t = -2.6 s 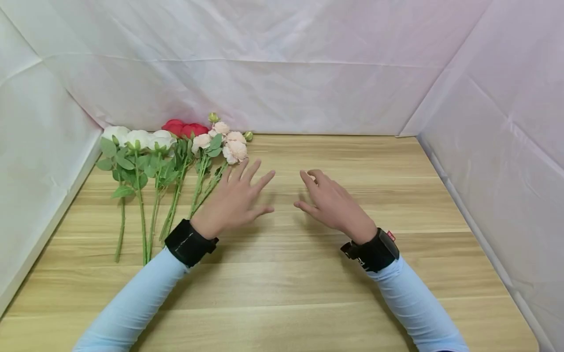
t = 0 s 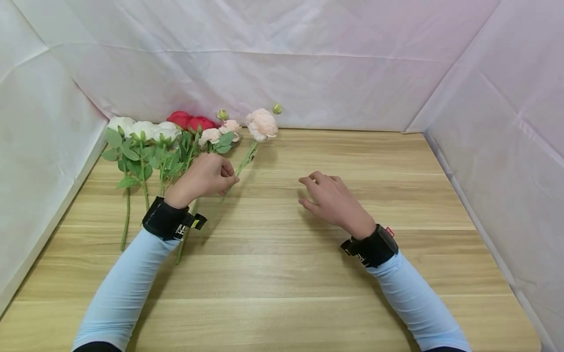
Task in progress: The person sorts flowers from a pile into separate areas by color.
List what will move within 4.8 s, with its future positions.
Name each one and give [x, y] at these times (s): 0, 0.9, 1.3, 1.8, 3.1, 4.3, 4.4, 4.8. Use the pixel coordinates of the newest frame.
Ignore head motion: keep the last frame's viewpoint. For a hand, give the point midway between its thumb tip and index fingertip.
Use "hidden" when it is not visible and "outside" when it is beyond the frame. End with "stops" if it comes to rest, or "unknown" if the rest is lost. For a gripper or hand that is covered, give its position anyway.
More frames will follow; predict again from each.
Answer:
pale pink flower sprig: [249, 155] [278, 161] [290, 164] [294, 167] [326, 150] [383, 157] [384, 158] [393, 164]
left hand: [234, 182] [260, 193] [274, 197] [285, 198] [268, 182] [264, 184] stops
right hand: [300, 191] [289, 195] [282, 190] [283, 194] [327, 175] [388, 174] [391, 174] [401, 181]

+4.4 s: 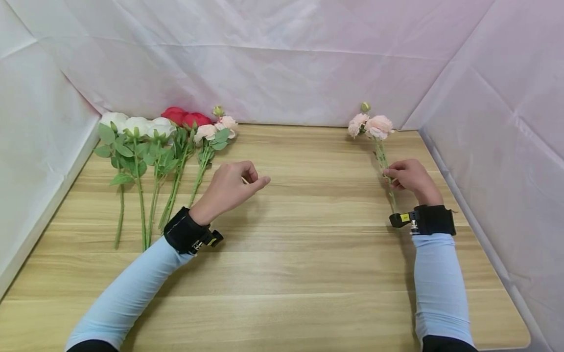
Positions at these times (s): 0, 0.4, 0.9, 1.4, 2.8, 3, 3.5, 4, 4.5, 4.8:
pale pink flower sprig: [381, 155] [389, 162] [390, 166] stops
pale pink flower sprig with broad leaves: [205, 156] [205, 156] [205, 156] [205, 156] [205, 156] [205, 156] [205, 156] [204, 157] [204, 153] [204, 145]
left hand: [261, 182] [262, 184] [262, 185] [264, 187] [262, 188] [237, 182] [193, 177] [188, 176] [188, 173] [187, 169]
right hand: [386, 172] [397, 179] [400, 182] [404, 173] [300, 195] stops

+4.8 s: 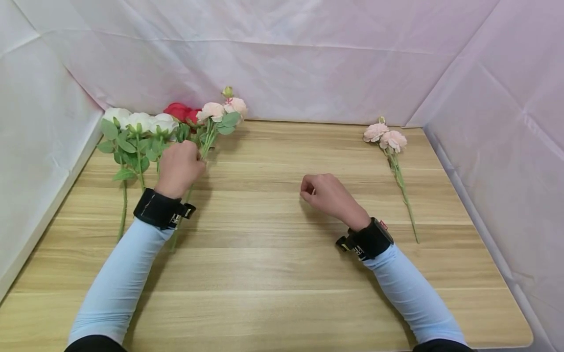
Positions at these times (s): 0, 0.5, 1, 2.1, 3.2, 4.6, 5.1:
pale pink flower sprig with broad leaves: [207, 140] [206, 127] [214, 127] [266, 151] [273, 152] [312, 138] [338, 144]
left hand: [190, 164] [195, 153] [209, 153] [258, 179] [271, 182] [270, 174] [268, 173]
right hand: [302, 195] [302, 194] [301, 193] [280, 196] [258, 214] [311, 187] [340, 182]

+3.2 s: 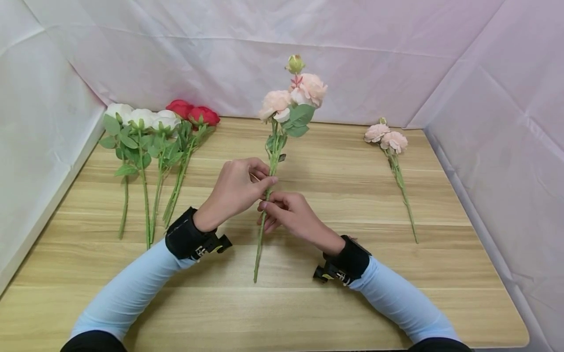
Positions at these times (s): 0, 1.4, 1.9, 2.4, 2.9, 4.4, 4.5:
pale pink flower sprig with broad leaves: [276, 150] [314, 137] [340, 143] [346, 152] stops
right hand: [260, 211] [313, 185] [341, 181] [350, 188] [353, 190] [327, 167] [321, 171]

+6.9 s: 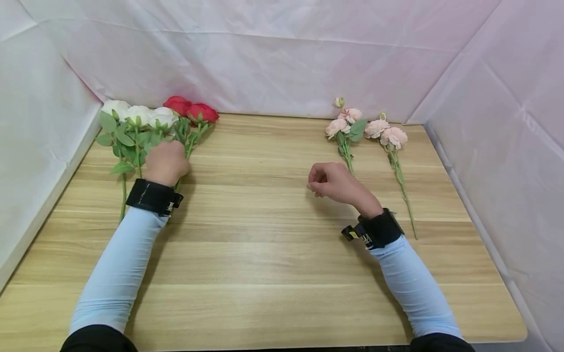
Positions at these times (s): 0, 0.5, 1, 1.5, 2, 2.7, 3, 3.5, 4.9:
red rose: [190, 145] [192, 142] [193, 132] [188, 125] [201, 131] [245, 147] [264, 156] [274, 154] [284, 141]
left hand: [177, 165] [178, 162] [179, 154] [176, 150] [189, 154] [240, 170] [259, 180] [273, 181] [275, 175]
right hand: [309, 186] [309, 187] [309, 187] [307, 188] [308, 187] [295, 188] [282, 189] [270, 204] [283, 196]

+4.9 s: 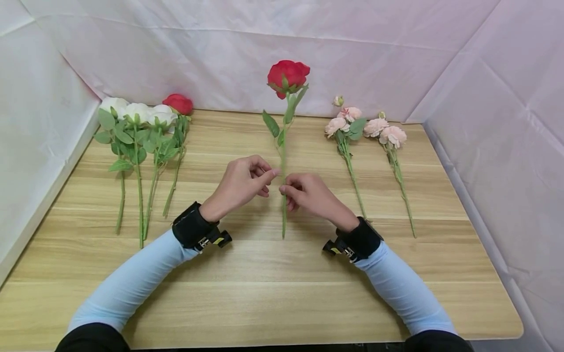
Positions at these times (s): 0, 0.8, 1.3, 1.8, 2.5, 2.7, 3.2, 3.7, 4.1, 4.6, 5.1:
red rose: [284, 139] [313, 144] [314, 154] stops
left hand: [275, 173] [273, 176] [274, 177] [274, 178] [274, 178] [274, 179] [275, 182] [257, 175] [196, 149] [173, 159] [176, 162]
right hand: [282, 194] [311, 183] [314, 186] [317, 187] [315, 179] [309, 180] [294, 189] stops

